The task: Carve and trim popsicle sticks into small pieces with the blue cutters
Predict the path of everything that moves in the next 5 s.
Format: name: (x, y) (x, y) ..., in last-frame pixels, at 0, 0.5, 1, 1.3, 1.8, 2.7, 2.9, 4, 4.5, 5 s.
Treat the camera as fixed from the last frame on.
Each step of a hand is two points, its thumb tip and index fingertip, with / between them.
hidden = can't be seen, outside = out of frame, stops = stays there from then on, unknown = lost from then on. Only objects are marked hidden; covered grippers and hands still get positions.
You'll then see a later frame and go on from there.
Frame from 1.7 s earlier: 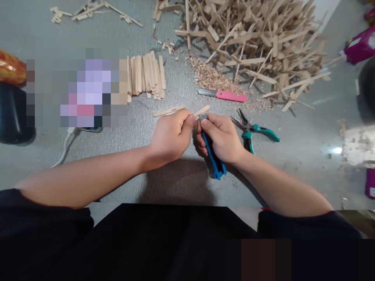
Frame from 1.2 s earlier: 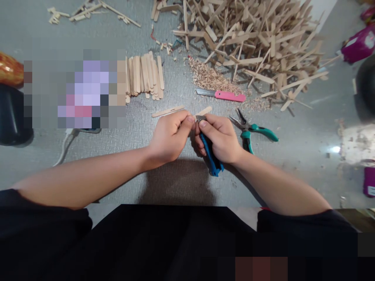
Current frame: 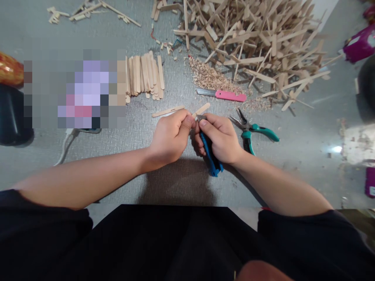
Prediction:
blue utility knife: (209, 151) (210, 151) (209, 151) (208, 151) (208, 151) (212, 158) (214, 157) (211, 153) stops
left hand: (196, 113)/(189, 131) (196, 114)/(189, 132) (196, 114)/(189, 130) (196, 115)/(190, 129) (196, 117)/(191, 128) (195, 122)/(188, 131) (195, 120)/(189, 130) (197, 114)/(191, 130) stops
right hand: (195, 116)/(199, 132) (192, 117)/(199, 133) (195, 114)/(200, 130) (194, 114)/(199, 130) (195, 113)/(199, 129) (195, 122)/(197, 131) (193, 121)/(198, 131) (194, 114)/(199, 129) (198, 109)/(201, 127) (194, 113)/(199, 128)

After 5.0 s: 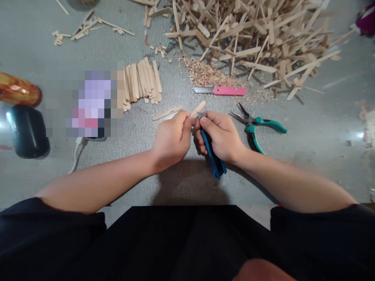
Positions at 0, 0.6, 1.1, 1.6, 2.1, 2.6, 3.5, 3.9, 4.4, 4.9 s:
blue utility knife: (211, 151) (212, 156) (215, 155) (216, 153) (216, 151) (219, 151) (212, 151) stops
left hand: (193, 115)/(190, 128) (195, 120)/(190, 130) (195, 119)/(188, 131) (198, 113)/(191, 130) (199, 112)/(192, 129) (200, 112)/(194, 129) (198, 113)/(191, 129) (198, 114)/(192, 129) (198, 118)/(190, 130) (202, 114)/(192, 130)

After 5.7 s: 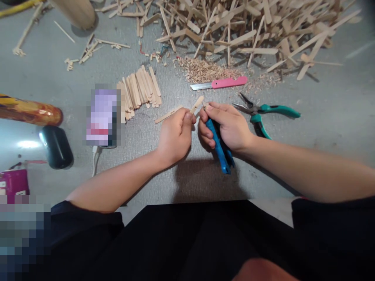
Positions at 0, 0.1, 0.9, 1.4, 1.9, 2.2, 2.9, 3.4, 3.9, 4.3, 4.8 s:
wooden popsicle stick: (195, 107) (193, 107) (197, 110) (198, 111) (195, 109) (196, 109) (197, 110) (197, 115) (195, 109) stops
left hand: (195, 111)/(193, 126) (194, 110)/(192, 125) (198, 114)/(194, 129) (200, 112)/(193, 129) (198, 112)/(194, 128) (199, 112)/(192, 130) (198, 112)/(191, 131) (200, 120)/(195, 128) (196, 113)/(191, 132) (198, 117)/(190, 133) (201, 115)/(192, 133)
right hand: (197, 104)/(204, 121) (194, 107)/(202, 122) (191, 111)/(200, 126) (198, 103)/(204, 122) (191, 107)/(201, 126) (197, 101)/(203, 120) (192, 107)/(200, 127) (198, 105)/(203, 125) (190, 110)/(200, 128) stops

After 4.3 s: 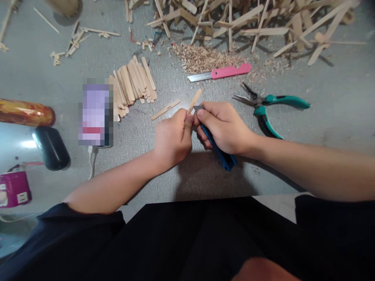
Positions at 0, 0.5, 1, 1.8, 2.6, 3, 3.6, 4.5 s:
blue utility knife: (214, 145) (219, 143) (216, 142) (222, 147) (220, 140) (220, 140) (214, 140) (215, 143)
left hand: (196, 112)/(188, 129) (199, 110)/(190, 130) (198, 108)/(190, 130) (197, 114)/(190, 130) (199, 108)/(192, 129) (199, 109)/(190, 130) (202, 109)/(191, 132) (206, 111)/(191, 133)

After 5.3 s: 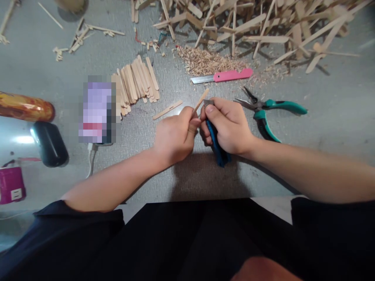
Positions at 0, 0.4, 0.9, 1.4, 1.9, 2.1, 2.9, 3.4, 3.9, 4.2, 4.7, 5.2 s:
blue utility knife: (214, 139) (215, 139) (215, 141) (217, 132) (219, 132) (218, 134) (216, 136) (215, 135) (214, 141) stops
wooden popsicle stick: (198, 104) (197, 104) (197, 105) (198, 110) (187, 109) (188, 102) (185, 98) (190, 93) (198, 93) stops
left hand: (204, 115)/(193, 126) (197, 108)/(190, 128) (201, 110)/(192, 128) (202, 112)/(193, 134) (187, 102)/(185, 115) (185, 101)/(182, 114) (202, 112)/(195, 111) (200, 105)/(191, 109) (201, 109)/(193, 116) stops
right hand: (198, 97)/(205, 120) (198, 99)/(202, 121) (195, 106)/(202, 127) (202, 91)/(210, 109) (195, 107)/(211, 113) (193, 110)/(208, 114) (186, 114)/(203, 118) (193, 106)/(204, 110) (190, 109)/(199, 118) stops

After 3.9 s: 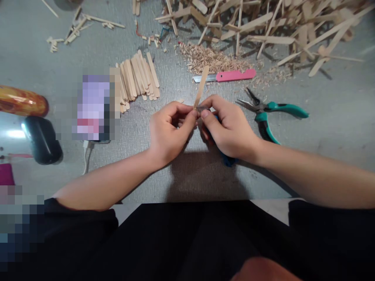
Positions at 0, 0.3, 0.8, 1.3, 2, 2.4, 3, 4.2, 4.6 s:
blue utility knife: (216, 142) (217, 143) (216, 143) (216, 143) (221, 149) (216, 143) (216, 145) stops
right hand: (191, 109)/(200, 118) (191, 110)/(201, 118) (190, 110)/(201, 118) (190, 110)/(200, 118) (192, 113)/(204, 127) (194, 103)/(203, 122) (192, 107)/(201, 123) (191, 106)/(202, 122) (191, 107)/(206, 125)

